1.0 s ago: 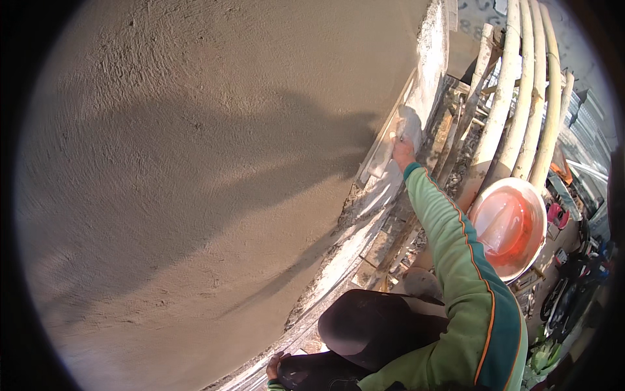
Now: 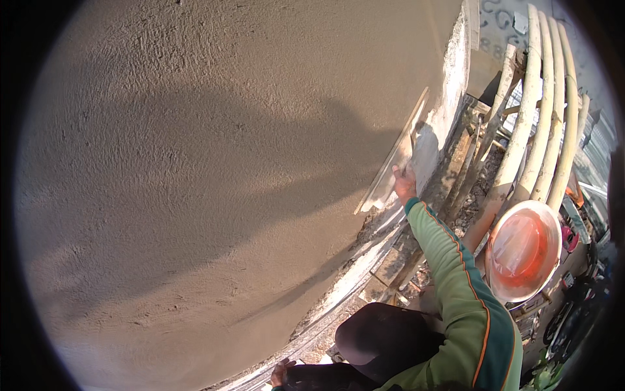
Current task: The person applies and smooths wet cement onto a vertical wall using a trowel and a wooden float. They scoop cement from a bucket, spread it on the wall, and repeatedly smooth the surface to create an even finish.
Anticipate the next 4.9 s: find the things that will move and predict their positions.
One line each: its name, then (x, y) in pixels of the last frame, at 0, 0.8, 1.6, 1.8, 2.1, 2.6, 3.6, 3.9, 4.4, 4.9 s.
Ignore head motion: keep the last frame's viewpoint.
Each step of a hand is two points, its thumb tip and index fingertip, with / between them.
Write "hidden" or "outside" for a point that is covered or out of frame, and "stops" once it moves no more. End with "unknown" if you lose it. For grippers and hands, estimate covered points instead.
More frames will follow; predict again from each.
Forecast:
long wooden plastering float: (395, 156) (356, 95) (295, 90) (221, 90) hidden (141, 50) (248, 175) (301, 93) (352, 110) (363, 97)
left hand: (281, 363)/(288, 359) (294, 353)/(293, 344) (300, 352)/(300, 346) (299, 345)/(302, 340) (294, 346)/(299, 341) (297, 347)/(299, 341) (294, 342)/(300, 340) (291, 348)/(298, 344) (288, 350)/(295, 345) (294, 347)/(297, 342)
right hand: (390, 167)/(403, 159) (357, 122)/(381, 95) (296, 142)/(331, 93) (235, 117)/(268, 50) unknown

